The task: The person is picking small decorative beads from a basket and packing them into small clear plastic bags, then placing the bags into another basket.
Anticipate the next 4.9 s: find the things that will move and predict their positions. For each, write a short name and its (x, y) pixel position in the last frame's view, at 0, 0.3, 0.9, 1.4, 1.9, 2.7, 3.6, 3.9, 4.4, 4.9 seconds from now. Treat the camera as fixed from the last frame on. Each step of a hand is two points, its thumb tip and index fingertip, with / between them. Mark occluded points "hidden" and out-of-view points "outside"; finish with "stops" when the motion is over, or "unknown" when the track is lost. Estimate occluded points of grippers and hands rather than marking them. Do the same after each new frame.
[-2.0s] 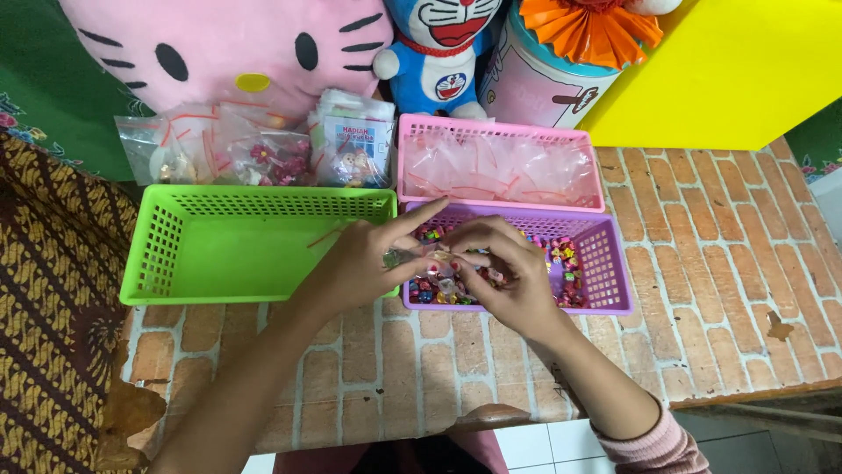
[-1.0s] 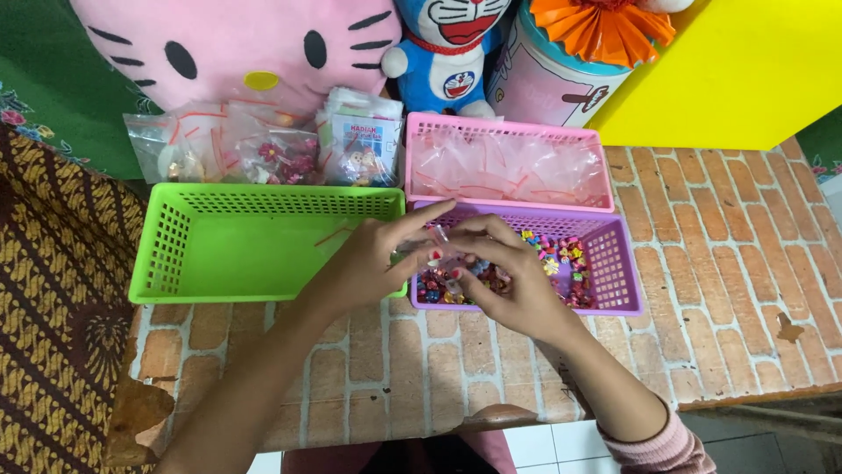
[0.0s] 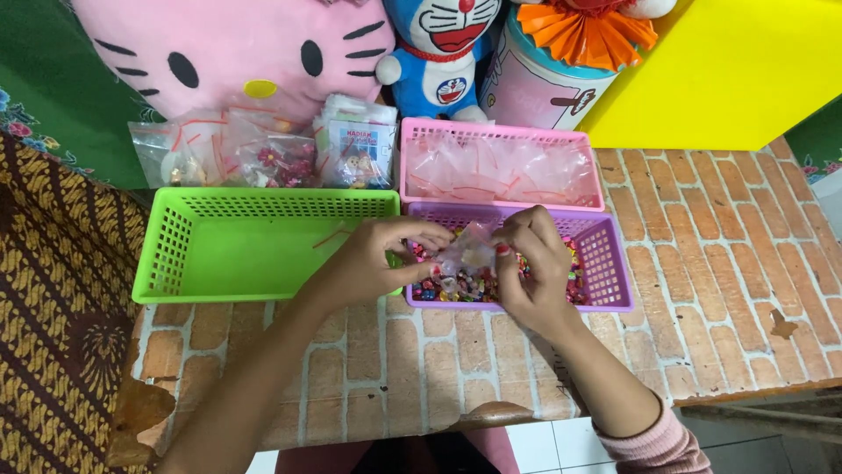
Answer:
small clear zip bag: (467, 252) (447, 252) (430, 229) (433, 234) (447, 244) (449, 257) (442, 279) (444, 279) (441, 279) (440, 261)
pale yellow flower bead: (471, 258) (445, 261) (439, 246) (438, 251) (444, 265) (449, 268) (444, 287) (444, 285) (441, 284) hidden
left hand: (439, 271)/(452, 233) (434, 273)/(444, 233) (432, 257)/(444, 226) (433, 259)/(446, 228) (437, 274)/(446, 251) (428, 249)/(440, 242) (438, 273)/(442, 269) (437, 268)/(432, 272) (432, 264)/(421, 265) (431, 243)/(420, 250)
right hand: (502, 242)/(491, 246) (480, 247)/(463, 248) (453, 259)/(450, 232) (452, 255)/(454, 245) (463, 249)/(463, 237) (463, 249)/(460, 250) (449, 270)/(449, 276) (448, 267)/(450, 280) (448, 264)/(468, 281) (446, 276)/(468, 269)

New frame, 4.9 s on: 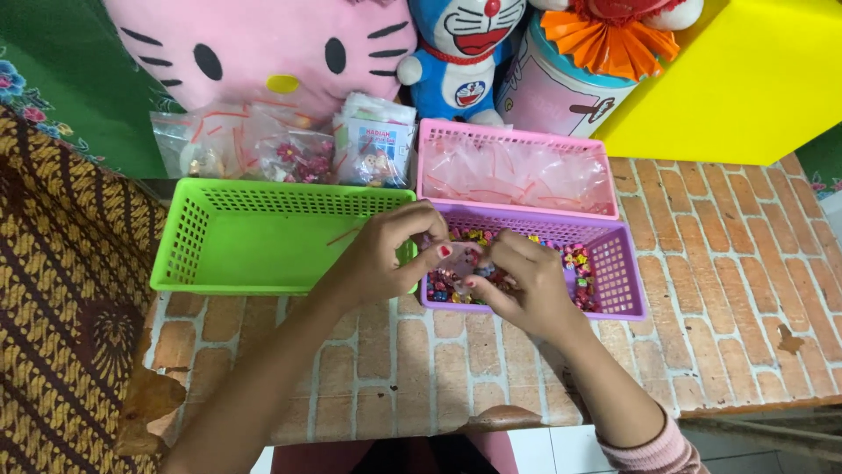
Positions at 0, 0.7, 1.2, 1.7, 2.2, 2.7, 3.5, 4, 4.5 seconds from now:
small clear zip bag: (458, 263) (348, 241) (367, 250) (387, 247) (391, 256) (385, 265) hidden hidden hidden
left hand: (450, 246)/(439, 252) (332, 218)/(344, 214) (372, 281)/(349, 239) (381, 260)/(380, 242) (381, 280)/(385, 260) (382, 286)/(376, 273) (448, 271)/(453, 244) (450, 266)/(460, 227) (465, 302)/(474, 229)
right hand: (462, 278)/(484, 273) (454, 289)/(448, 264) (455, 287)/(445, 260) (453, 288)/(444, 261) (454, 286)/(442, 262) (464, 273)/(456, 254) (510, 262)/(497, 211) (508, 235)/(495, 215) (471, 271)/(466, 270)

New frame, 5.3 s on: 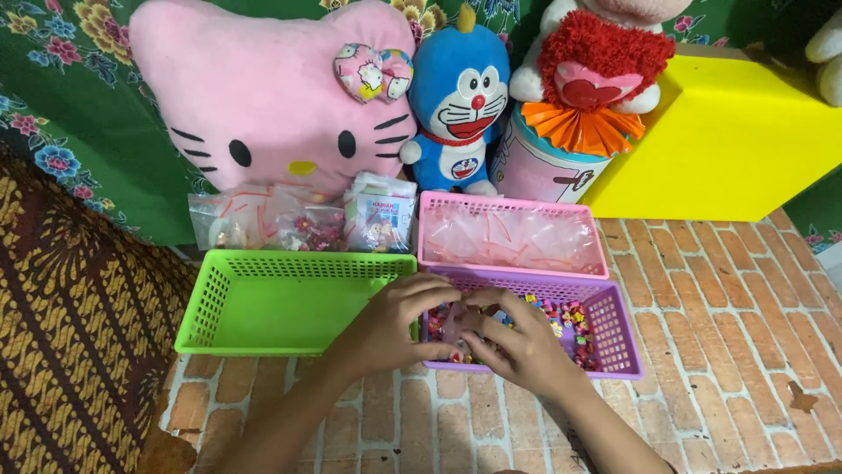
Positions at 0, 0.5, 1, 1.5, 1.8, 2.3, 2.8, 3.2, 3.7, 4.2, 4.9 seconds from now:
small clear zip bag: (454, 325) (445, 327) (440, 309) (407, 273) (420, 283) (434, 295) (437, 299) (440, 308) (440, 311) stops
left hand: (457, 356)/(461, 295) (459, 356)/(465, 298) (450, 334)/(458, 281) (430, 294)/(404, 239) (439, 303)/(431, 248) (439, 323)/(446, 268) (444, 326)/(447, 270) (454, 344)/(452, 278) (452, 341)/(457, 282) (449, 338)/(458, 294) (450, 342)/(462, 288)
right hand: (462, 337)/(465, 323) (460, 335)/(459, 327) (466, 327)/(470, 323) (474, 331)/(463, 312) (500, 317)/(486, 300) (504, 327)/(493, 312) (484, 337)/(473, 312) (487, 334)/(473, 311) (479, 325)/(467, 324) (478, 314)/(465, 317) (473, 319)/(452, 308)

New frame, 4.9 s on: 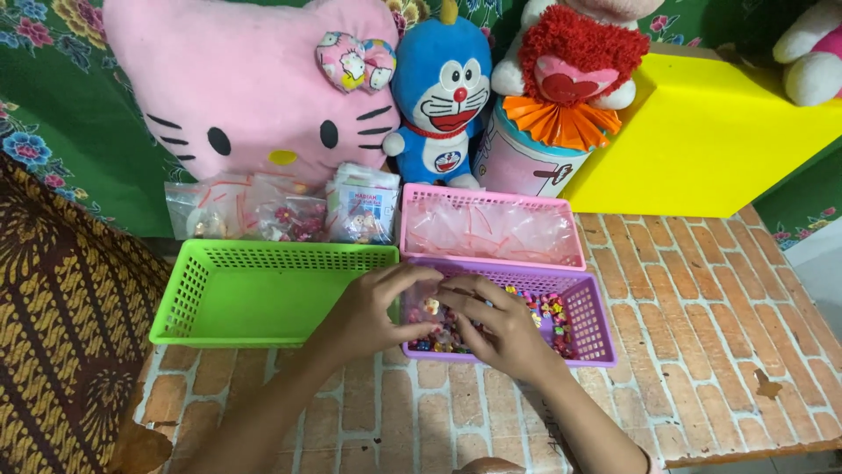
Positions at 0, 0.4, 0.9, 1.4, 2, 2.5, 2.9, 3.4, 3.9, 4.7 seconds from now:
small clear zip bag: (421, 304) (415, 303) (429, 306) (444, 290) (447, 286) (446, 304) (442, 301) (443, 300) (443, 301) (444, 308)
cream and red charm bead: (432, 305) (428, 302) (439, 301) (463, 277) (465, 277) (449, 291) (446, 292) (448, 291) (442, 313) (438, 319)
left hand: (432, 331)/(443, 278) (427, 329)/(440, 276) (426, 314)/(433, 244) (424, 310)/(441, 257) (425, 316)/(435, 294) (425, 301)/(437, 291) (421, 295)/(436, 286) (424, 296)/(436, 288) (428, 309)/(438, 287) (425, 299)/(428, 307)
right hand: (453, 307)/(433, 296) (448, 313)/(427, 288) (452, 323)/(435, 287) (469, 289)/(464, 264) (470, 286)/(468, 271) (463, 296)/(458, 286) (465, 291)/(462, 261) (467, 290)/(461, 269) (469, 291)/(461, 276) (466, 299)/(465, 282)

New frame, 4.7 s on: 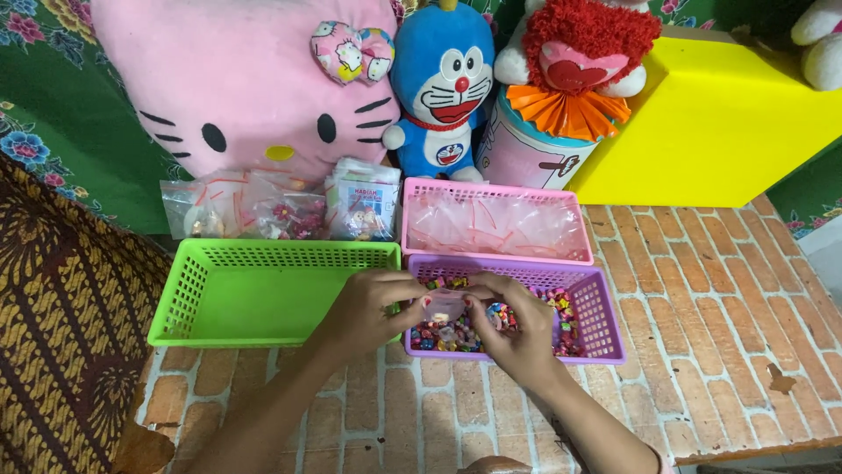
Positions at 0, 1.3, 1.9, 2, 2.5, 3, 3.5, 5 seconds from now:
small clear zip bag: (446, 307) (440, 327) (435, 325) (435, 324) (437, 314) (372, 291) (361, 286) hidden
cream and red charm bead: (441, 317) hidden hidden hidden hidden (378, 298) hidden hidden
left hand: (427, 298)/(430, 305) (433, 315)/(440, 309) (431, 318)/(432, 320) (431, 318)/(432, 320) (425, 302)/(430, 297) (369, 264)/(369, 268) (369, 317)/(344, 289) (419, 294)/(426, 262)
right hand: (469, 297)/(468, 279) (446, 316)/(450, 325) (438, 321)/(444, 318) (439, 320)/(445, 318) (454, 308)/(456, 317) (450, 322)/(460, 273) (453, 316)/(456, 267) (538, 242)/(530, 232)

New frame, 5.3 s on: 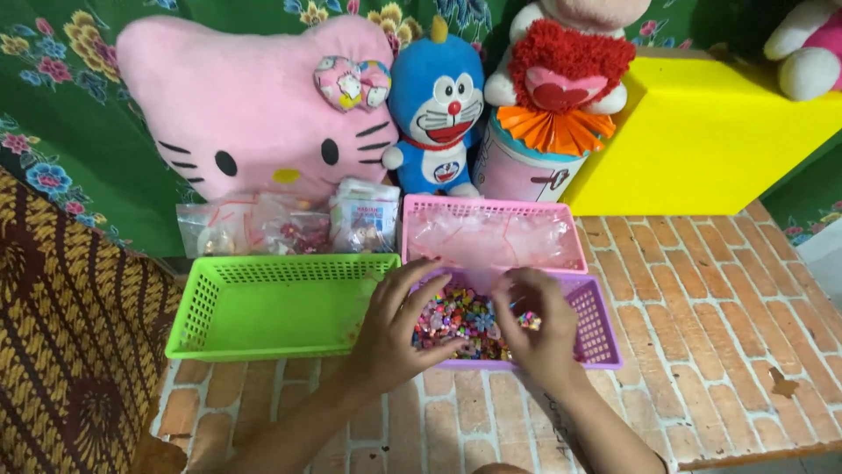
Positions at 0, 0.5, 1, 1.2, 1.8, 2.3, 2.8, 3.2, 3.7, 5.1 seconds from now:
small clear zip bag: (484, 278) (446, 316) (444, 308) (432, 296) (438, 306) (444, 315) (443, 318) (447, 319) (455, 312) (457, 321)
light blue bead: hidden hidden hidden hidden (481, 316) (481, 293) (455, 319) (448, 320) (444, 320) (452, 331)
left hand: (465, 338)/(452, 277) (462, 329)/(451, 286) (449, 323)/(454, 283) (436, 311)/(440, 272) (446, 325)/(450, 274) (453, 338)/(459, 287) (455, 340)/(455, 297) (452, 335)/(460, 294) (445, 330)/(460, 304) (442, 315)/(451, 311)
right hand: (491, 293)/(507, 272) (470, 323)/(457, 315) (479, 306)/(463, 305) (492, 296)/(488, 290) (484, 326)/(477, 307) (482, 297)/(479, 288) (469, 312)/(454, 315) (462, 323)/(450, 311) (481, 307)/(476, 298) (478, 316)/(472, 320)

